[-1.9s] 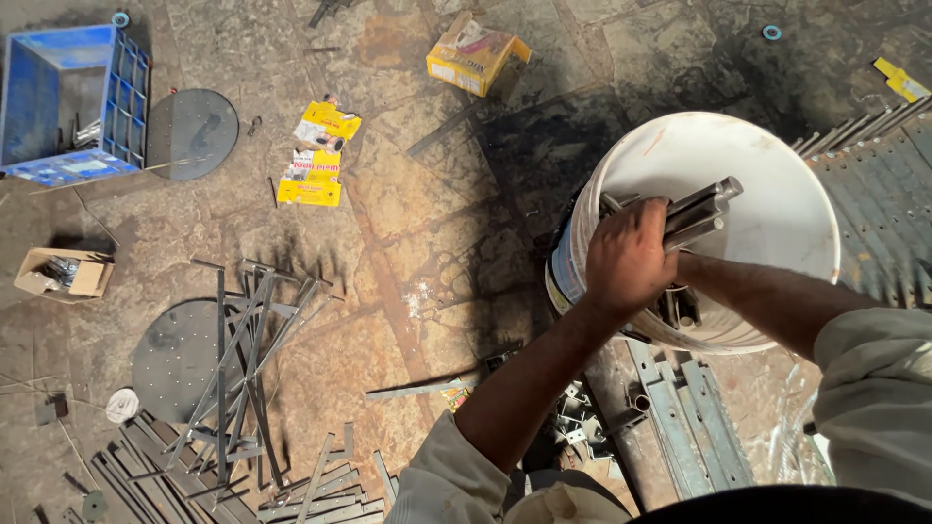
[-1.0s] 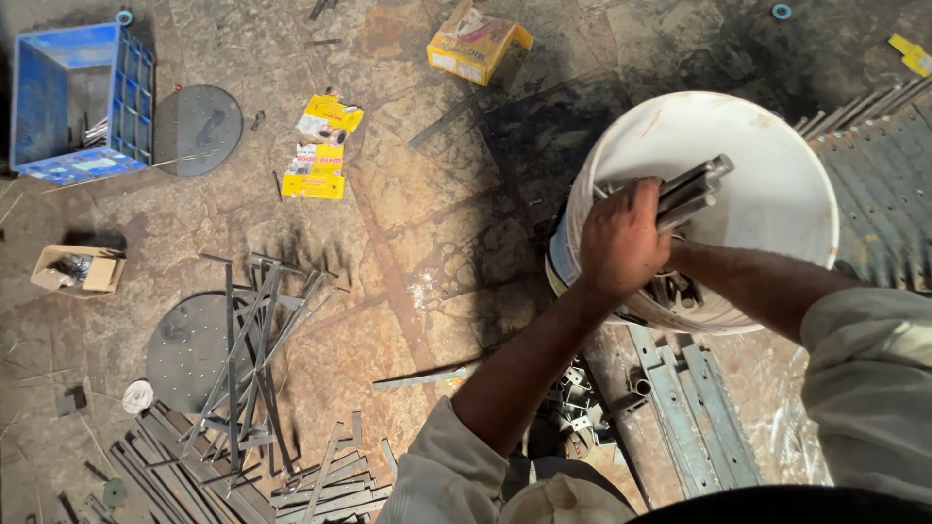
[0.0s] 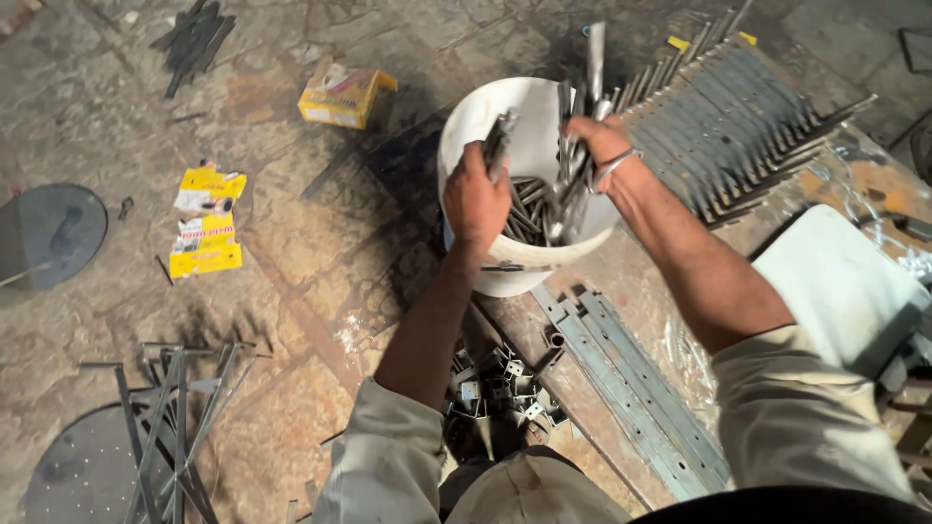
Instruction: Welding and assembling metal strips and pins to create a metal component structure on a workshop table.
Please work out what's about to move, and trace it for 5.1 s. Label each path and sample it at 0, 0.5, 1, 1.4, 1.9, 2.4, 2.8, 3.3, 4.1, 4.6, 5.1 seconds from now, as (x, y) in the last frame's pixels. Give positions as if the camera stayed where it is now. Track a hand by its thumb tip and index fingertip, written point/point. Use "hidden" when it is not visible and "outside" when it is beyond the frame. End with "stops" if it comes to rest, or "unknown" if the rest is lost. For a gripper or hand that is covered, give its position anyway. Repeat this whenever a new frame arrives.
small bunch of steel pins: (497, 146) (522, 248) (588, 443) outside outside outside outside outside outside outside (875, 321)
large bunch of steel pins: (581, 146) (709, 220) outside outside outside outside outside outside outside outside outside
welding torch with black cable: hidden hidden hidden hidden hidden outside outside outside outside outside (914, 261)
left hand: (507, 165)/(483, 146) (563, 257)/(558, 259) (648, 476)/(635, 474) outside outside outside outside outside outside outside outside/(930, 308)
right hand: (565, 129)/(564, 131) (720, 200)/(708, 202) outside outside outside outside outside outside outside outside (929, 284)/(915, 270)

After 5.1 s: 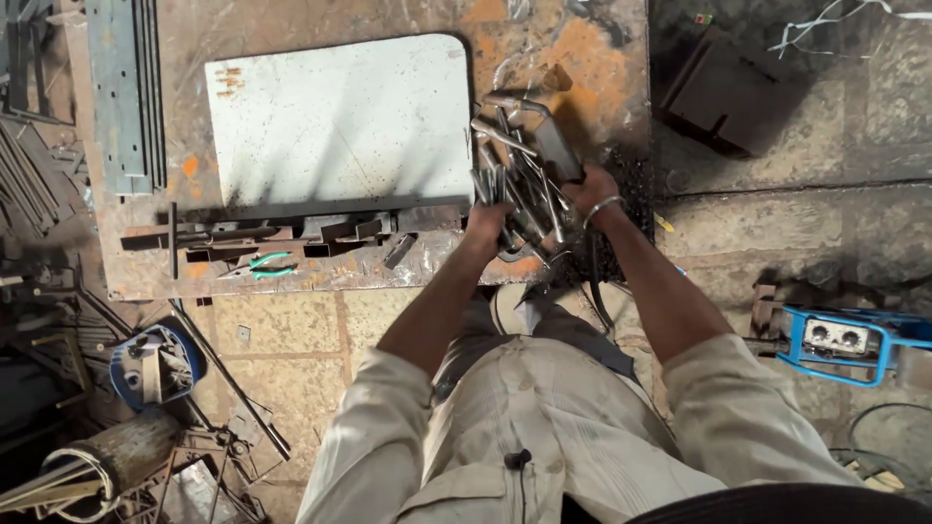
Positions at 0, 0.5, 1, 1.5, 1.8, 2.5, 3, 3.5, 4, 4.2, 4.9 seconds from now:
small bunch of steel pins: (495, 201) (552, 181) (570, 146) (563, 151) stops
welding torch with black cable: (558, 150) (697, 232) (736, 266) (734, 267) (671, 234) (605, 148) (575, 140) stops
left hand: (512, 204)/(511, 201) (564, 194)/(548, 187) (582, 167)/(559, 151) (577, 185)/(585, 147) (541, 176)/(535, 140) (431, 327)/(411, 303) (351, 322)/(331, 300) (281, 321)/(270, 303) (262, 337)/(248, 322) (261, 346)/(249, 332) (225, 333)/(228, 316)
right hand: (563, 193)/(578, 176) (668, 267)/(683, 263) (703, 299)/(721, 298) (700, 302)/(718, 300) (653, 274)/(667, 270) (601, 187)/(623, 176) (535, 220)/(562, 200) (514, 228)/(535, 220) (508, 194)/(519, 192) (511, 194)/(519, 192) (395, 227)/(415, 227)

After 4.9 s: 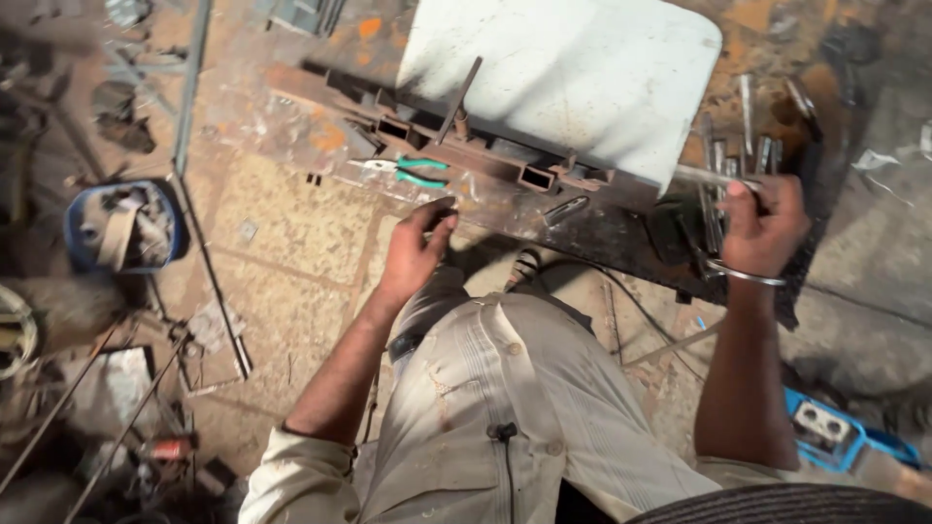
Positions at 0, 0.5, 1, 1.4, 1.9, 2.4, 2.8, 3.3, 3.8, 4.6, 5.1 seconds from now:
single steel pin: (717, 179) (616, 154) (637, 164) (623, 139) (615, 167) (599, 181) (603, 177) (615, 177) hidden hidden hidden
short metal channel piece: (565, 211) (565, 211) (565, 211) (565, 211) (574, 210) (583, 208) (590, 207) (668, 220) (646, 183) (628, 181) (619, 177)
left hand: (450, 222)/(447, 204) (450, 193)/(458, 175) (473, 187)/(476, 182) (522, 186)/(525, 168) (594, 199)/(603, 162) (599, 194)/(599, 171) (599, 189)/(595, 169) (604, 193)/(604, 174) (590, 205)/(604, 171) (642, 194)/(610, 170) (634, 187)/(607, 159)
right hand: (735, 184)/(742, 193) (636, 164)/(651, 161) (660, 182)/(671, 176) (637, 153)/(645, 142) (608, 185)/(614, 173) (594, 237)/(595, 216) (582, 231)/(588, 215) (671, 244)/(662, 233) (657, 189)/(662, 176) (689, 198)/(695, 186) (803, 182)/(820, 179)

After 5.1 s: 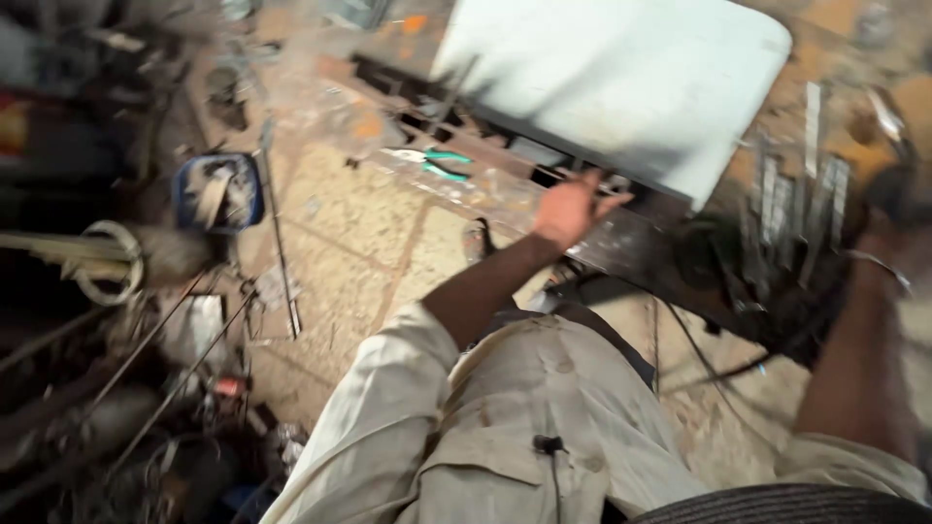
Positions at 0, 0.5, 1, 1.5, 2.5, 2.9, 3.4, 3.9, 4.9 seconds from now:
welding torch with black cable: (891, 196) (872, 195) (698, 310) (603, 276) (595, 260) (593, 257) (596, 258) (599, 260) hidden
short metal channel piece: (615, 188) (618, 161) (603, 155) hidden hidden hidden hidden hidden (601, 137)
left hand: (628, 200)/(608, 168) (631, 177)/(605, 147) (616, 174)/(605, 139) (613, 161)/(603, 142) (616, 161)/(603, 152) (615, 159)/(602, 150) (620, 163)/(609, 143) (618, 163)/(600, 147) (670, 354)/(666, 344)
right hand: (872, 216)/(897, 214) (850, 211)/(867, 202) (688, 308)/(687, 309) (591, 280)/(590, 279) (601, 254)/(580, 260) (591, 250)/(577, 262) (593, 252)/(577, 265) (598, 256)/(586, 264) unknown

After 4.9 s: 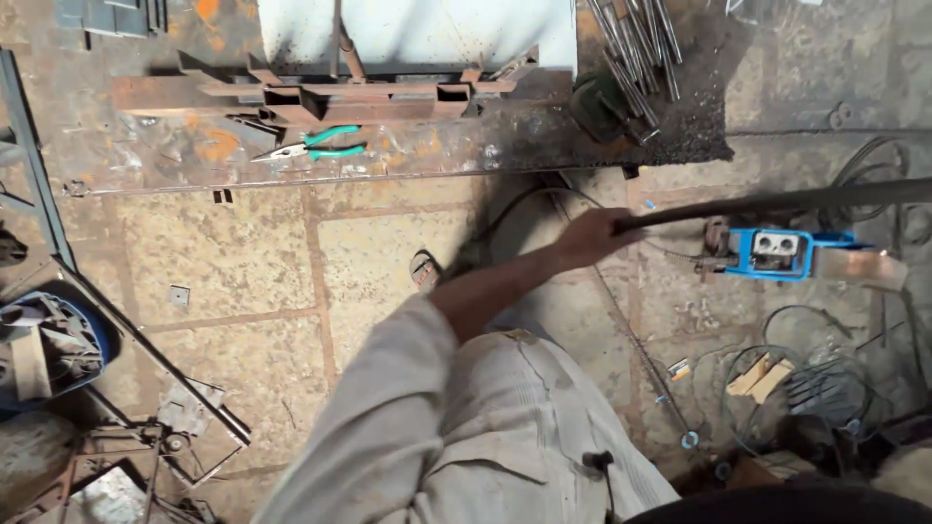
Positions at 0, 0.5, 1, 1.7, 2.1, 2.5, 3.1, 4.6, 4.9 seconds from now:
welding torch with black cable: hidden hidden outside outside outside outside outside outside (567, 3)
left hand: (648, 238)/(634, 233) (455, 226)/(444, 221) (547, 211)/(514, 199) (602, 135)/(563, 165) (603, 135)/(561, 167) (604, 141)/(566, 163) (611, 142)/(571, 166) (603, 171)/(567, 182) (602, 180)/(564, 194)

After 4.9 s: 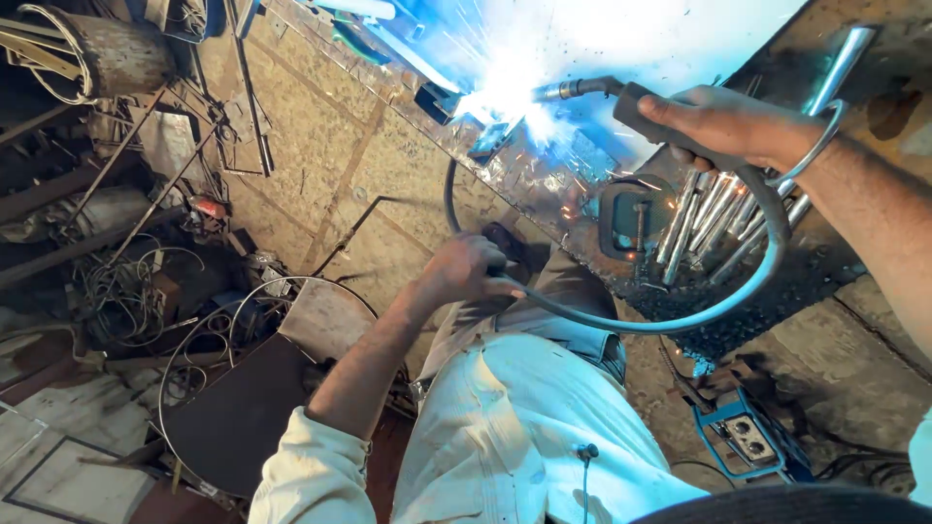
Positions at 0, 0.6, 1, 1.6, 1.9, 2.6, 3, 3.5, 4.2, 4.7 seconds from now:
welding torch with black cable: (663, 119) (657, 146) (650, 160) (644, 166) (637, 176) (595, 213) (583, 229) (571, 248) (562, 245) (548, 250)
left hand: (517, 298)/(492, 275) (494, 279)/(471, 256) (487, 278)/(462, 253) (482, 281)/(456, 257) (474, 287)/(450, 260) (417, 267)/(401, 237) (400, 265)/(382, 236) (387, 259)/(371, 232) (380, 271)/(361, 241) (376, 272)/(356, 242)
right hand: (647, 108)/(666, 150) (646, 130)/(653, 170) (642, 144)/(651, 183) (633, 157)/(649, 191) (625, 166)/(640, 203) (591, 209)/(590, 224) (573, 219)/(569, 232) (560, 231)/(560, 243) (555, 233)/(556, 241) (546, 239)/(544, 246)

